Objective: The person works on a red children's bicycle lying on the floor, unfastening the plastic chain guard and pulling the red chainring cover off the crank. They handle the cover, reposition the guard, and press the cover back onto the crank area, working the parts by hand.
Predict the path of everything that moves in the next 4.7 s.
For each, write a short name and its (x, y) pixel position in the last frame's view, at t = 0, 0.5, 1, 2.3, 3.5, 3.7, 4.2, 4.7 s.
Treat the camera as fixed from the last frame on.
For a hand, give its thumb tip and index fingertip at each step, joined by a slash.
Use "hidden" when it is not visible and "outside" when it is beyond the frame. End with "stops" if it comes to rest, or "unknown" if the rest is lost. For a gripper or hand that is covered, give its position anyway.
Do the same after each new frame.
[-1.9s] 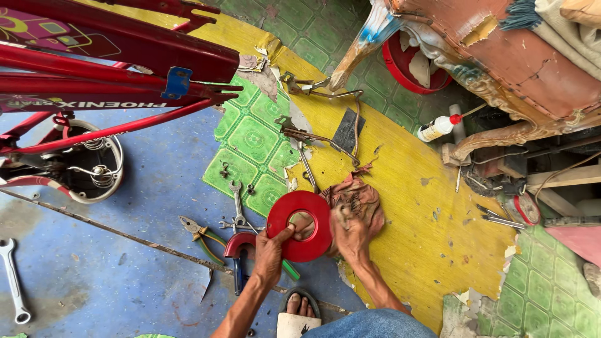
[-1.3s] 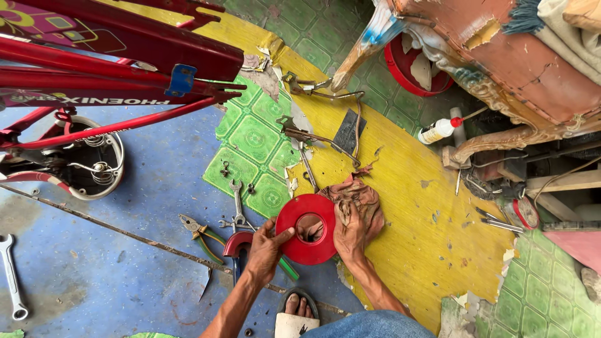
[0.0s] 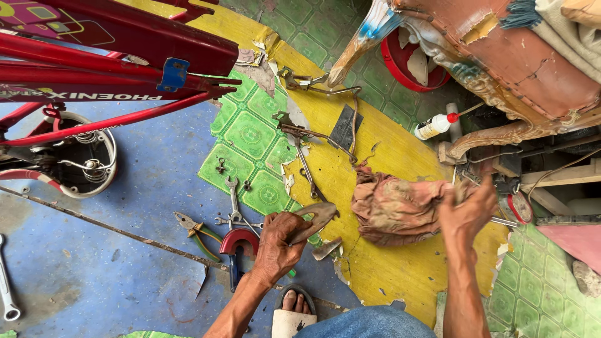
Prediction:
red ring-shaped chainring cover: (313, 222) (295, 211) (300, 215) (306, 237) (298, 250) (298, 250) (303, 245) (296, 250)
dirty pinkish-brown rag: (399, 207) (393, 210) (353, 222) (401, 218) stops
left hand: (307, 236)/(309, 227) (312, 239)/(306, 219) (320, 250)/(317, 231) (282, 208)/(294, 217) (293, 216)/(292, 235) (292, 215)/(290, 237) (282, 214)/(292, 216) (287, 225)/(294, 226)
right hand: (459, 184)/(479, 178) (398, 222)/(404, 226) (331, 233)/(335, 226) (319, 200)/(315, 209) (302, 213)/(307, 221) (301, 212)/(307, 222) (311, 210)/(306, 210) (307, 217)/(301, 218)

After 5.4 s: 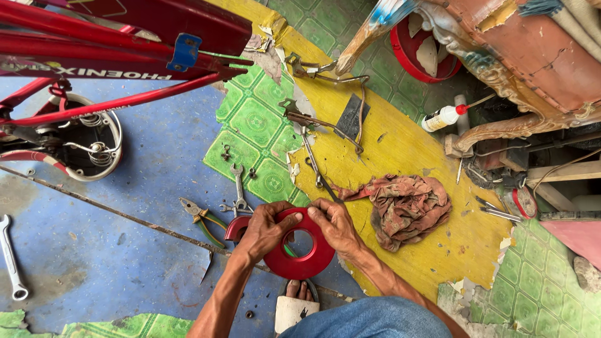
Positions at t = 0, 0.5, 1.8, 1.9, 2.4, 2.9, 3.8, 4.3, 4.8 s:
red ring-shaped chainring cover: (298, 243) (304, 217) (283, 201) (283, 201) (281, 198) (290, 220) (292, 216) (289, 204) (276, 172)
left hand: (301, 216)/(301, 221) (284, 199)/(288, 196) (249, 183)/(256, 200) (247, 184)/(258, 199) (264, 184)/(267, 182) (286, 202)/(286, 200) (274, 189)/(281, 195) (251, 181)/(267, 188) (241, 177)/(251, 164)
right hand: (309, 211)/(307, 217) (325, 200)/(318, 191) (311, 173)/(319, 196) (311, 169)/(318, 192) (310, 186)/(306, 173) (309, 193)/(301, 188) (303, 191)/(299, 184) (320, 173)/(307, 183) (315, 150)/(301, 149)

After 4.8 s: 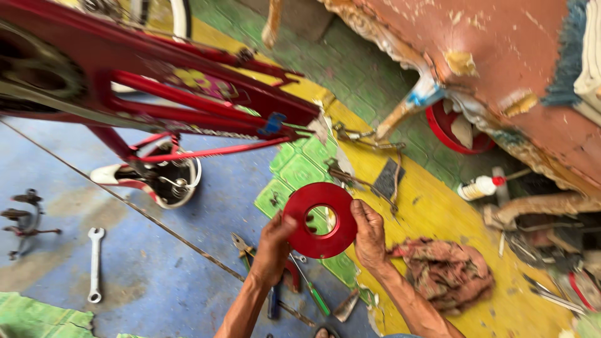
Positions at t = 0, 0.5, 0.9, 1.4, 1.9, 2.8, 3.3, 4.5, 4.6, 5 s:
red ring-shaped chainring cover: (320, 221) (286, 183) (193, 141) (146, 119) (149, 117) (110, 157) (111, 149) (170, 126) stops
left hand: (292, 221)/(300, 211) (260, 197)/(255, 191) (163, 151)/(166, 141) (129, 133)/(124, 129) (126, 133)/(130, 131) (58, 174)/(77, 172) (38, 171)/(62, 166) (121, 143)/(124, 124) (120, 139)/(127, 125) (128, 138)/(134, 130)
right hand: (356, 205)/(344, 204) (320, 177)/(324, 165) (240, 134)/(237, 119) (172, 101)/(170, 85) (189, 121)/(174, 89) (190, 137)/(195, 118) (171, 127)/(179, 114) (217, 129)/(229, 132) (220, 130)/(226, 130) (219, 122)/(225, 121)

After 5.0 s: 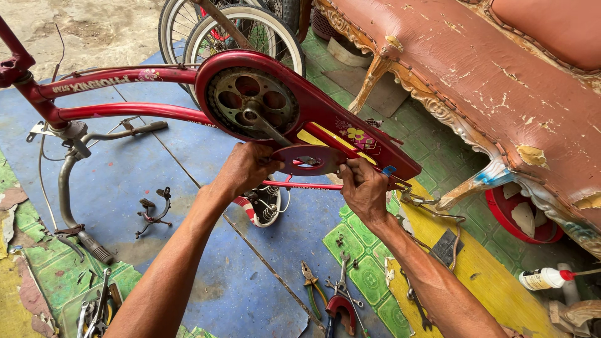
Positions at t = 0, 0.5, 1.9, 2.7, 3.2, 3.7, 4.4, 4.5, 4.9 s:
red ring-shaped chainring cover: (307, 161) (282, 170) (307, 207) (293, 211) stops
left hand: (279, 166)/(281, 161) (252, 175)/(258, 169) (283, 197)/(283, 198) (270, 197)/(275, 196) (267, 193)/(276, 190) (269, 196)/(278, 190) (273, 193)/(278, 187) (269, 193)/(276, 188) (272, 200)/(275, 193)
right hand: (342, 167)/(344, 167) (329, 201)/(335, 202) (406, 182)/(401, 176) (391, 189)/(388, 182) (392, 189)/(388, 185) (392, 195)/(385, 174) (384, 197)/(377, 180) stops

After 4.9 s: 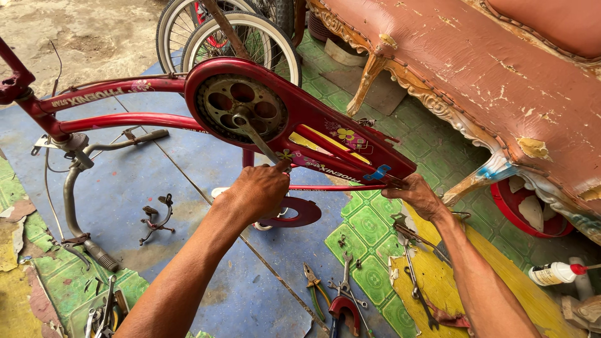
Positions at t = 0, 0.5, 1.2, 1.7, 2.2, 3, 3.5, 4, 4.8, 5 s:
red ring-shaped chainring cover: (286, 212) (292, 210) (295, 212) (297, 211) (304, 208) stops
left hand: (268, 204)/(272, 197) (272, 195)/(273, 195) (272, 205)/(277, 196) (273, 202)/(277, 197) (280, 199)/(284, 199) (282, 205)/(286, 201) (285, 199)/(287, 198) (289, 200)/(289, 200) stops
right hand: (383, 194)/(378, 181) (394, 194)/(389, 182) (383, 196)/(379, 184) (386, 194)/(384, 185) (388, 193)/(387, 183) (392, 193)/(389, 182) (400, 178)/(396, 166) (401, 180)/(395, 162) (407, 174)/(392, 172) (400, 174)/(384, 167)

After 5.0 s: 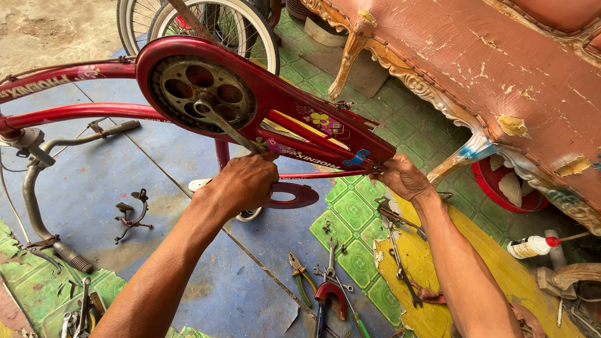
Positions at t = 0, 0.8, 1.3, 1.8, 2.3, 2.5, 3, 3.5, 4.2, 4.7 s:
left hand: (265, 193)/(265, 188) (265, 193)/(263, 191) (261, 189)/(260, 193) (263, 191)/(261, 192) (264, 188)/(263, 192) (264, 185)/(262, 191) (252, 179)/(252, 186) (265, 194)/(266, 193) (260, 192)/(262, 188) (256, 197)/(259, 184)
right hand: (380, 158)/(364, 151) (377, 156)/(362, 146) (379, 155)/(364, 141) (369, 163)/(360, 162) (368, 166)/(366, 171) (393, 153)/(384, 150) (404, 157)/(391, 148) (393, 153)/(384, 150) (405, 154)/(397, 153) (388, 154)/(377, 154)

